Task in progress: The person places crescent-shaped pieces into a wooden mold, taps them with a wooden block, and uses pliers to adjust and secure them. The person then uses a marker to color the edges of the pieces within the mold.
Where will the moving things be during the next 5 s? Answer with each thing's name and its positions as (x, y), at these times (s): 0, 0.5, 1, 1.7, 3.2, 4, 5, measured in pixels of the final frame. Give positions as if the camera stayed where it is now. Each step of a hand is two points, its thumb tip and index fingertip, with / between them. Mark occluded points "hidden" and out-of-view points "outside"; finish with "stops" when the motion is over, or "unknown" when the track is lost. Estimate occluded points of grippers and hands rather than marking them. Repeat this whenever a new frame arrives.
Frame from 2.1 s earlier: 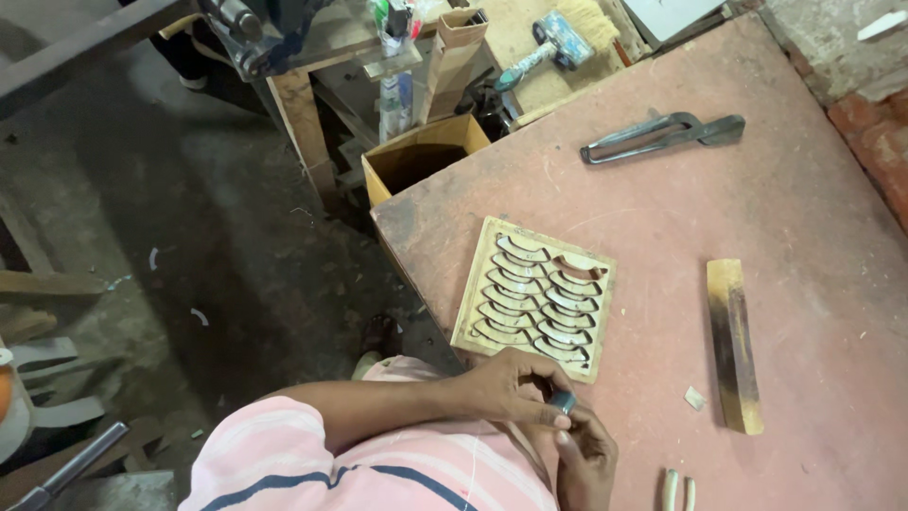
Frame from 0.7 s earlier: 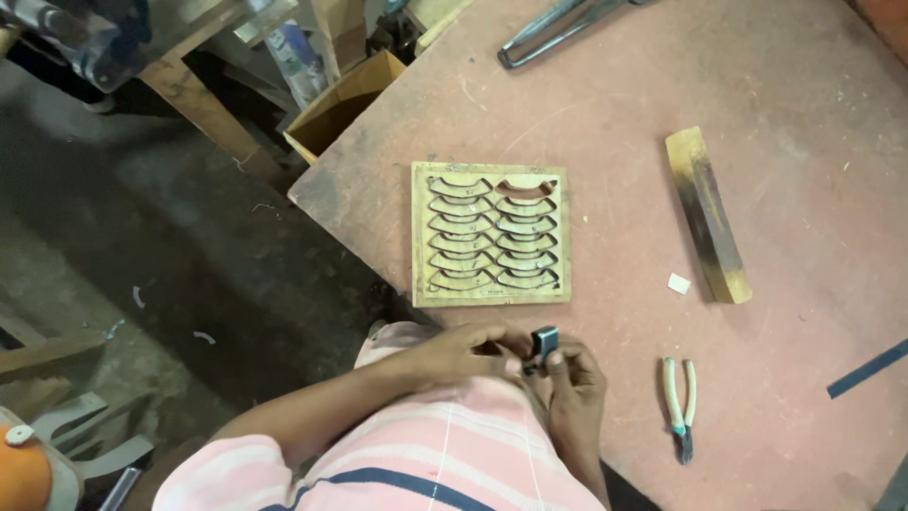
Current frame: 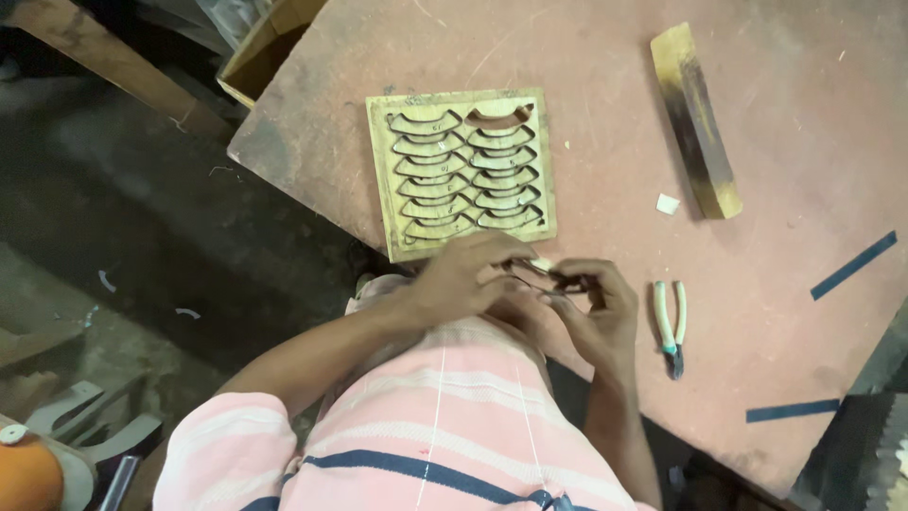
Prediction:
long wooden block: (697, 122) (697, 122) (697, 122) (697, 122) (579, 166) (584, 153) (577, 161)
crescent-shaped metal blade loop: (545, 280) (495, 126) (493, 118) (495, 125) (503, 131) stops
left hand: (520, 287)/(535, 253) (476, 138)/(488, 106) (472, 135)/(486, 111) (460, 137)/(480, 128) stops
right hand: (543, 292)/(565, 266) (529, 137)/(521, 115) (529, 132)/(511, 111) (529, 131)/(511, 114) (571, 188)/(591, 121) (576, 178)/(606, 119) (556, 199)/(584, 146)

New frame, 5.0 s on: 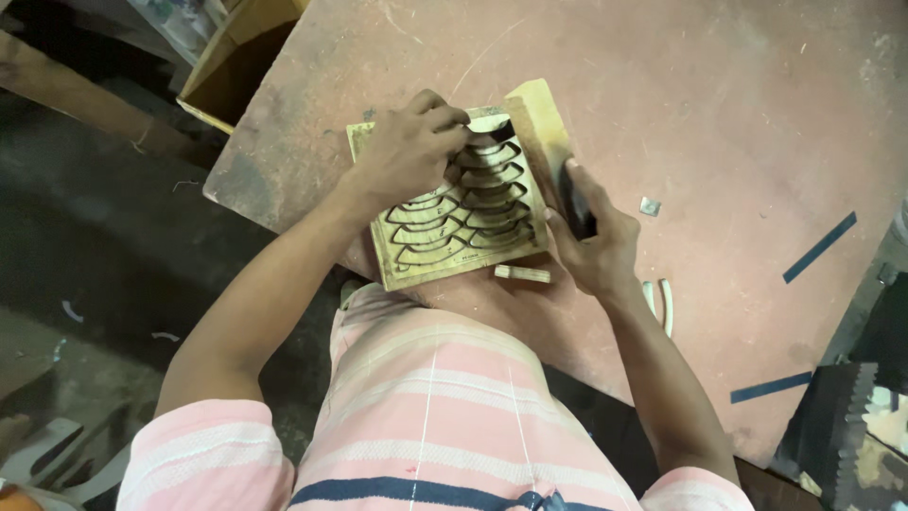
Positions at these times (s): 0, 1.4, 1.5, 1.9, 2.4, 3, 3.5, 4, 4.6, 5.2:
square wooden die board with curved slots: (450, 194) (450, 194) (450, 194) (450, 194) (450, 194) (450, 194) (459, 211) stops
long wooden block: (562, 173) (526, 183) (516, 182) (563, 170) (607, 162) stops
crescent-shaped wooden insert: (522, 273) (522, 273) (522, 273) (522, 273) (522, 273) (520, 284) (482, 161) (471, 150) (497, 154) (479, 151)
left hand: (439, 152)/(458, 140) (425, 124)/(447, 94) (428, 119)/(447, 91) (452, 132)/(459, 120) (454, 135)/(456, 128) (448, 135)/(456, 128) (440, 130)/(464, 121) (435, 156)/(459, 125) (426, 161)/(457, 127) (455, 151)/(457, 138)
right hand: (543, 209)/(568, 153) (518, 216)/(531, 160) (517, 222)/(525, 168) (546, 209)/(576, 155) (594, 178)/(621, 140) (522, 298)/(527, 278) (493, 171)/(496, 154) (481, 158)/(479, 143) (497, 151)/(520, 131) (495, 153)/(481, 140)

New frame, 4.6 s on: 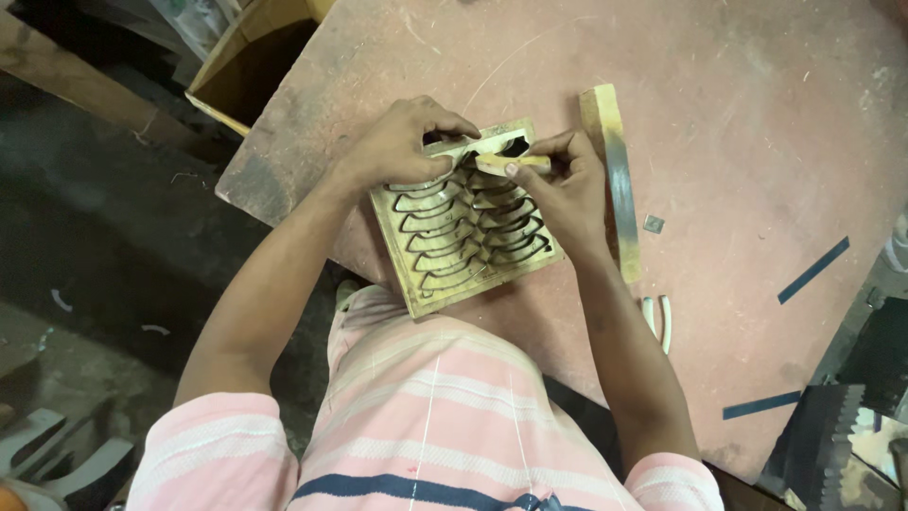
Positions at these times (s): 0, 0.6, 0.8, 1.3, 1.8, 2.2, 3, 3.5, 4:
long wooden block: (614, 182) (614, 182) (614, 182) (614, 182) (615, 156) (670, 150) (644, 91) (571, 121) (674, 110)
crescent-shaped wooden insert: (512, 165) (494, 160) (491, 157) (488, 158) (494, 149) (491, 151) (476, 153) stops
left hand: (440, 167)/(472, 135) (470, 159)/(471, 146) (481, 162)/(469, 146) (475, 166)/(463, 157) (472, 153)/(461, 145) (468, 153)/(464, 145) (457, 150)/(456, 141) (400, 239)/(390, 212) (392, 245)/(392, 221)
right hand: (512, 161)/(536, 143) (510, 163)/(496, 150) (509, 162)/(494, 148) (487, 169)/(495, 162) (566, 149)/(611, 104) (658, 176)/(648, 153) (619, 81)/(637, 64) (513, 130)/(534, 111) (625, 86)/(650, 66)

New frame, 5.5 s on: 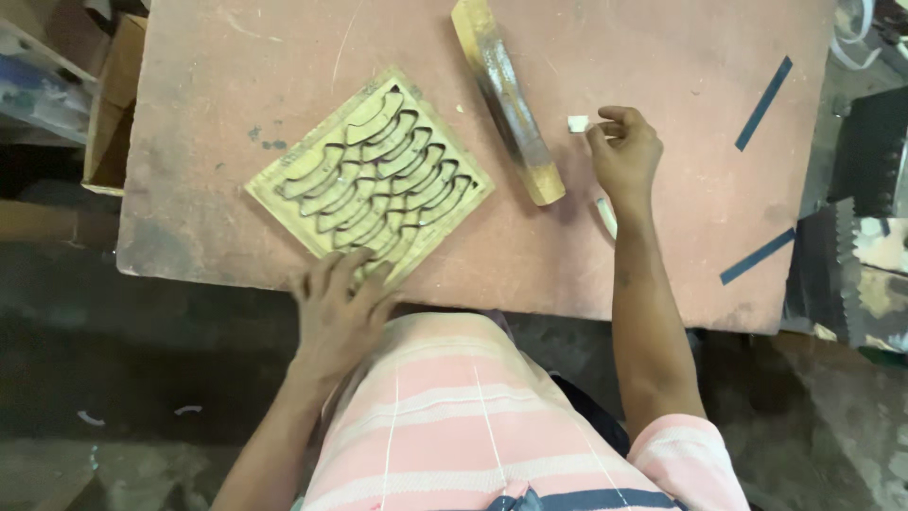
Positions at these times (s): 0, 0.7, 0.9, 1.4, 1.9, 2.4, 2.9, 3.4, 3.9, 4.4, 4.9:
square wooden die board with curved slots: (370, 185) (317, 137) (314, 147) (294, 124) (281, 134) stops
long wooden block: (508, 99) (508, 99) (508, 99) (508, 99) (509, 92) (516, 92) (413, 186) (421, 177) (441, 188) (441, 196) (418, 199)
crescent-shaped wooden insert: (372, 121) (385, 156) (367, 165) (316, 193) (302, 199) stops
small square metal piece: (577, 124) (562, 126) (557, 128) (440, 282) (247, 256) (254, 228) (257, 228) (269, 225) (279, 212) (291, 199) (286, 210)
left hand: (387, 296)/(382, 268) (445, 233)/(412, 188) (440, 207)/(409, 170) (374, 261)/(363, 223) (278, 234)/(257, 217) (291, 202)/(279, 192) (298, 203)/(248, 194) (310, 206)/(266, 201) (308, 209)/(286, 206) (323, 183)/(288, 165) (327, 182)/(299, 174)
right hand: (592, 127)/(604, 112) (573, 122)/(588, 108) (564, 116)/(580, 105) (472, 242)/(469, 232) (506, 167)/(536, 123) (507, 164)/(501, 151) (427, 266)/(442, 225) (406, 253)/(420, 203) (443, 247)/(455, 224) (441, 248)/(460, 228) (419, 246)/(446, 215)

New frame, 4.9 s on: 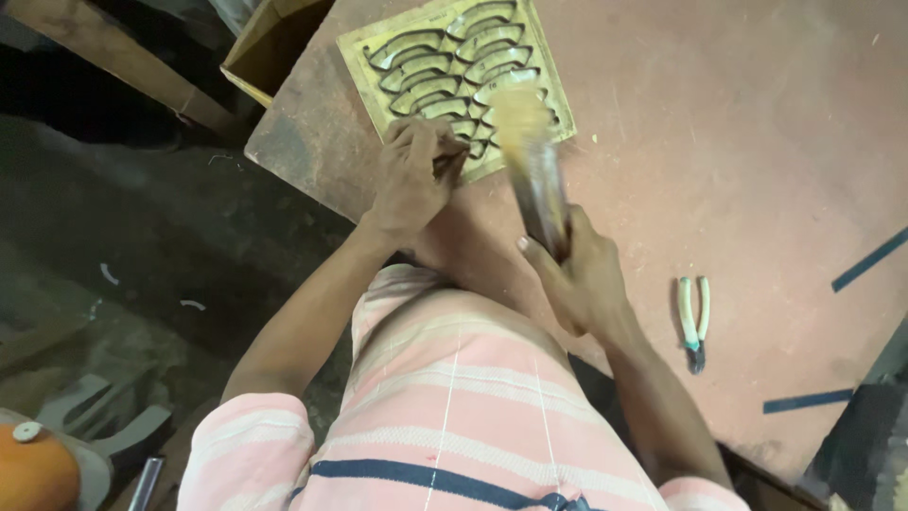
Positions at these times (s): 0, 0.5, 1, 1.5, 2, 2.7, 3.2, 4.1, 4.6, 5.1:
long wooden block: (539, 196) (563, 201) (544, 198) (494, 198) (573, 226) (559, 216) (592, 201) (603, 208) (579, 209) (603, 217)
small square metal piece: (461, 149) (444, 133) (429, 162) (423, 164) (444, 155) (473, 143) (483, 135) (502, 137) (497, 135) (493, 133)
left hand: (464, 150)/(451, 131) (439, 144)/(401, 123) (428, 173)/(403, 151) (424, 167)/(396, 151) (417, 165)/(411, 140) (470, 151)/(465, 133) (472, 141)/(483, 132) (491, 134)/(502, 116) (487, 134)/(489, 109) (482, 135)/(484, 105)
right hand: (524, 237)/(554, 221) (539, 251)/(560, 233) (506, 249)/(535, 215) (497, 252)/(519, 223) (549, 269)/(568, 245) (536, 264)/(561, 251) (558, 246)/(578, 232) (563, 259)/(593, 247) (555, 266)/(586, 242) (543, 250)/(560, 253)

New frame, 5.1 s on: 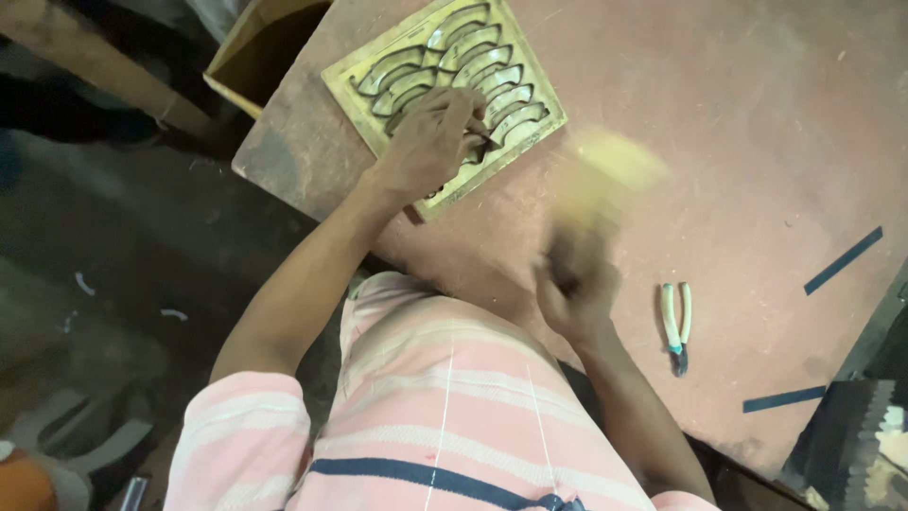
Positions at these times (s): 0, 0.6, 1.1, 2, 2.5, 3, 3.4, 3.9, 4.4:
square wooden die board with curved slots: (444, 94) (444, 94) (431, 52) (450, 120) (480, 147) (509, 168) (497, 169) stops
long wooden block: (589, 220) (673, 230) (680, 185) stops
white-handled pliers: (677, 329) (674, 308) (672, 292) (657, 311) (638, 299) (577, 219) (532, 173) (500, 183) (492, 179)
small square metal piece: (484, 138) (607, 171) (572, 163) stops
left hand: (473, 139)/(477, 110) (572, 210)/(613, 172) (411, 164)/(423, 127) (401, 183)/(401, 149) (426, 226)/(413, 152) (439, 240)/(442, 162) (452, 220)/(461, 172) (449, 210)/(449, 180) (448, 203)/(446, 178)
right hand: (531, 251)/(547, 255) (655, 248)/(667, 240) (648, 289)/(685, 268) (702, 292)/(681, 284) (699, 284)/(669, 272) (665, 215)/(628, 216) (603, 168)/(583, 171) (547, 174)/(536, 174) (544, 171)/(527, 162)

